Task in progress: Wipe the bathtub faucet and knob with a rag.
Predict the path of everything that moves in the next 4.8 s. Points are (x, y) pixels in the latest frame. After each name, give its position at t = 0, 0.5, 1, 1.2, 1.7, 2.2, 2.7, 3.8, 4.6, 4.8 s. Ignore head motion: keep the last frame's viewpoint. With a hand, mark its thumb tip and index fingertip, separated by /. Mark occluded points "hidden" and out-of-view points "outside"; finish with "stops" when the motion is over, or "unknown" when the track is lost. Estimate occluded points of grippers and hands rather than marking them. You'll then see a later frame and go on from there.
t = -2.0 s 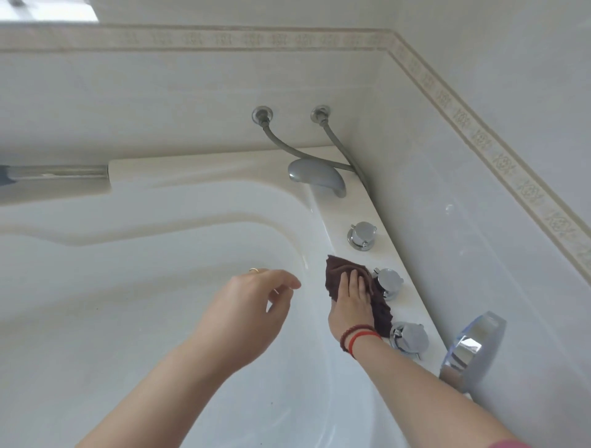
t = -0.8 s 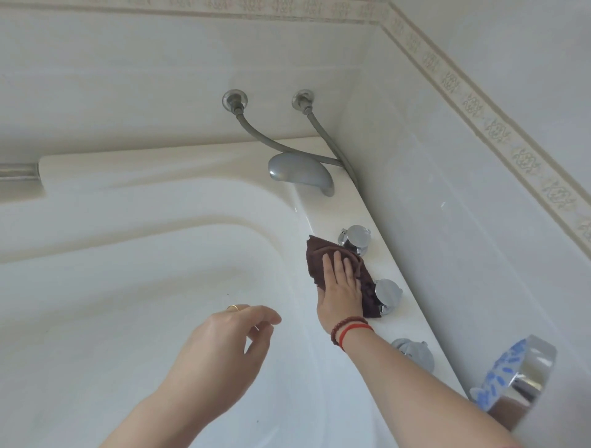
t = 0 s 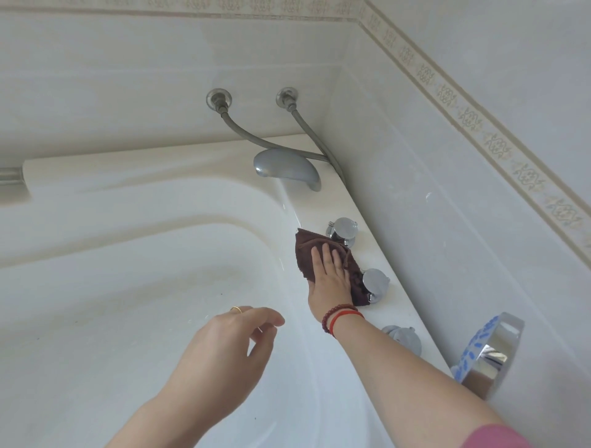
dark brown rag: (329, 261) (350, 313) (298, 323) (339, 230) (374, 255) (369, 235) (367, 244) (376, 256) (342, 209) (335, 202)
left hand: (272, 314)/(290, 309) (273, 312)/(293, 308) (282, 312)/(305, 329) (279, 307)/(303, 317) (279, 320)/(302, 325) (293, 316)/(311, 308) (308, 308)/(327, 301) (279, 290)/(297, 282) (262, 286)/(279, 281) (253, 281)/(272, 277)
right hand: (312, 274)/(316, 241) (340, 313)/(334, 297) (322, 284)/(313, 294) (362, 200)/(353, 214) (372, 239)/(370, 243) (370, 256)/(356, 240) (364, 250)/(357, 252) (365, 236)/(366, 241) (332, 199)/(332, 196) (317, 213)/(320, 202)

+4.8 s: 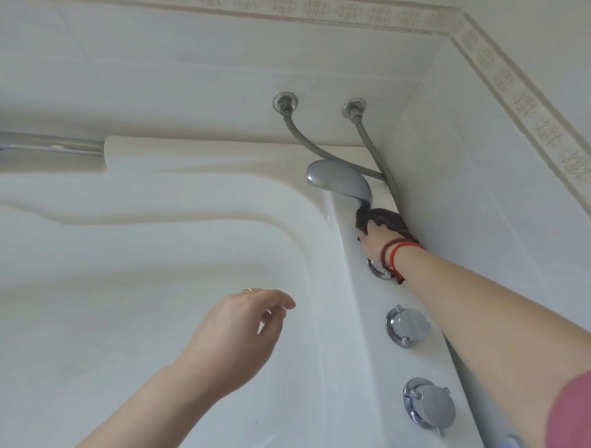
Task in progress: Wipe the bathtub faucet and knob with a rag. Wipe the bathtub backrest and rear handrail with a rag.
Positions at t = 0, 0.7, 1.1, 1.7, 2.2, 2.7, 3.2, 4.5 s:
dark brown rag: (383, 226) (368, 222) (358, 223) (354, 221) (355, 219) (351, 216) (345, 214) (312, 189)
left hand: (283, 298)/(302, 298) (274, 246)/(290, 246) (263, 206)/(278, 207) (223, 199)/(233, 176) (211, 165)/(219, 149) (214, 149)/(227, 129) (201, 159)/(229, 149) (206, 163)/(223, 142)
right hand: (361, 234)/(367, 223) (336, 230)/(341, 201) (331, 264)/(332, 229) (329, 225)/(330, 214) (328, 223)/(328, 207) (328, 222)/(329, 204) (327, 220)/(331, 202) (285, 189)/(294, 173)

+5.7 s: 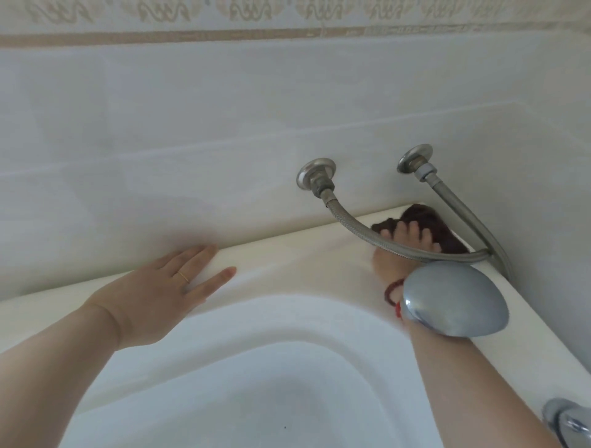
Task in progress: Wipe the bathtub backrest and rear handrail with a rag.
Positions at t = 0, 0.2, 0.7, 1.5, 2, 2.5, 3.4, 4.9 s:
dark brown rag: (425, 233) (435, 235) (429, 235) (426, 228) (396, 234) (367, 246) (318, 257) (290, 265)
left hand: (177, 306)/(234, 245) (187, 297)/(232, 254) (174, 311)/(231, 251) (174, 310)/(234, 250) (174, 310)/(235, 250) (177, 305)/(231, 248) (187, 314)/(240, 255) (202, 289)/(213, 267)
right hand: (387, 226)/(403, 222) (393, 228)/(407, 226) (370, 243)/(384, 244) (385, 212)/(401, 202) (348, 223)/(360, 210) (324, 231)/(347, 212) (282, 262)/(283, 239) (237, 278)/(255, 232)

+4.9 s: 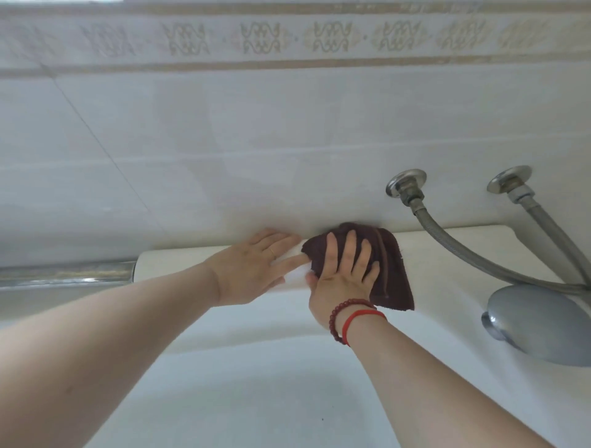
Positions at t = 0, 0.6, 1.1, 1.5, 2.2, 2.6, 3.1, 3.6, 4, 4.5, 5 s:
dark brown rag: (362, 263) (363, 264) (370, 257) (293, 258) (360, 263) (296, 261) (277, 257) (288, 259) (292, 257) (289, 258) (266, 262)
left hand: (285, 270)/(293, 253) (212, 254)/(213, 240) (208, 253)/(217, 237) (207, 254)/(218, 236) (207, 254)/(217, 238) (207, 254)/(218, 236) (206, 254)/(212, 239) (203, 252)/(213, 238) (141, 249)/(157, 257) (126, 253)/(129, 250) (126, 251)/(130, 249)
right hand: (312, 266)/(333, 228) (313, 270)/(333, 232) (341, 250)/(345, 236) (263, 279)/(263, 246) (340, 278)/(349, 244) (277, 284)/(278, 244) (243, 274)/(244, 227) (224, 284)/(253, 229) (228, 279)/(256, 229) (224, 283)/(255, 228) (218, 304)/(239, 245)

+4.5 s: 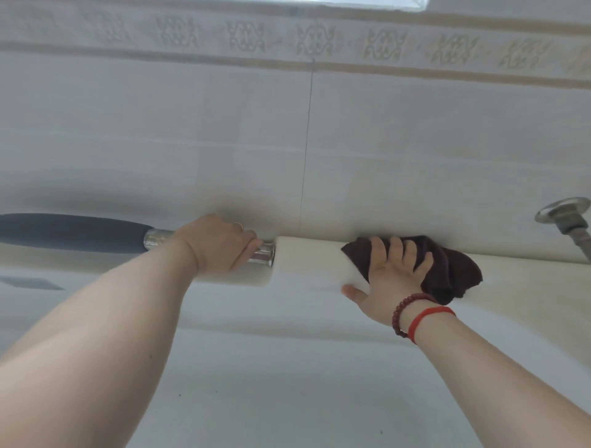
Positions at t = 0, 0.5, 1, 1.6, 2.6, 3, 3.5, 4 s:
dark brown rag: (414, 266) (397, 267) (349, 257) (376, 268) (299, 262) stops
left hand: (263, 235)/(256, 233) (264, 233)/(257, 232) (263, 235)/(255, 234) (264, 235)/(254, 234) (263, 233)/(252, 236) (265, 232)/(254, 239) (180, 238)/(204, 228) (169, 222)/(175, 222)
right hand: (343, 280)/(374, 231) (346, 299)/(363, 245) (316, 269)/(327, 240) (365, 274)/(364, 239) (262, 269)/(270, 225) (269, 274)/(273, 225) (270, 278)/(278, 228) (270, 277)/(279, 230)

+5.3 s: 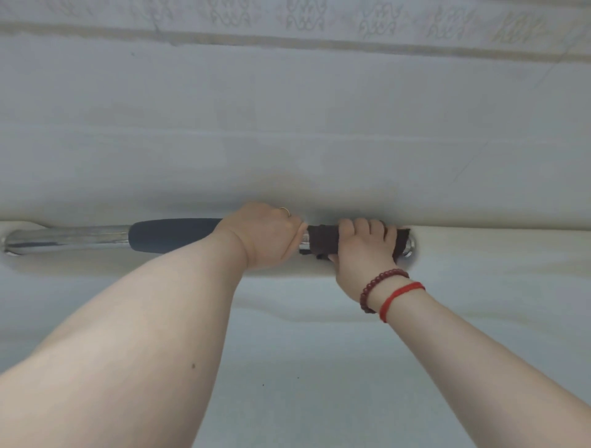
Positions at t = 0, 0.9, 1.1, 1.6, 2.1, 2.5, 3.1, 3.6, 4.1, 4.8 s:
dark brown rag: (356, 242) (338, 239) (293, 237) (280, 237) (301, 237) (292, 235) (295, 236) (295, 236) (296, 239) (297, 241)
left hand: (305, 221)/(292, 221) (242, 206)/(234, 215) (239, 211)/(221, 225) (246, 207)/(236, 216) (245, 206)/(234, 214) (238, 214)/(232, 216) (239, 205)/(230, 211) (243, 208)/(233, 215) (170, 212)/(182, 219) (158, 217)/(181, 215)
right hand: (336, 247)/(341, 223) (316, 254)/(317, 226) (266, 258)/(275, 223) (256, 259)/(257, 211) (283, 252)/(285, 211) (280, 246)/(279, 218) (281, 254)/(276, 219) (277, 259)/(274, 216) (276, 257)/(274, 212) (278, 257)/(284, 215)

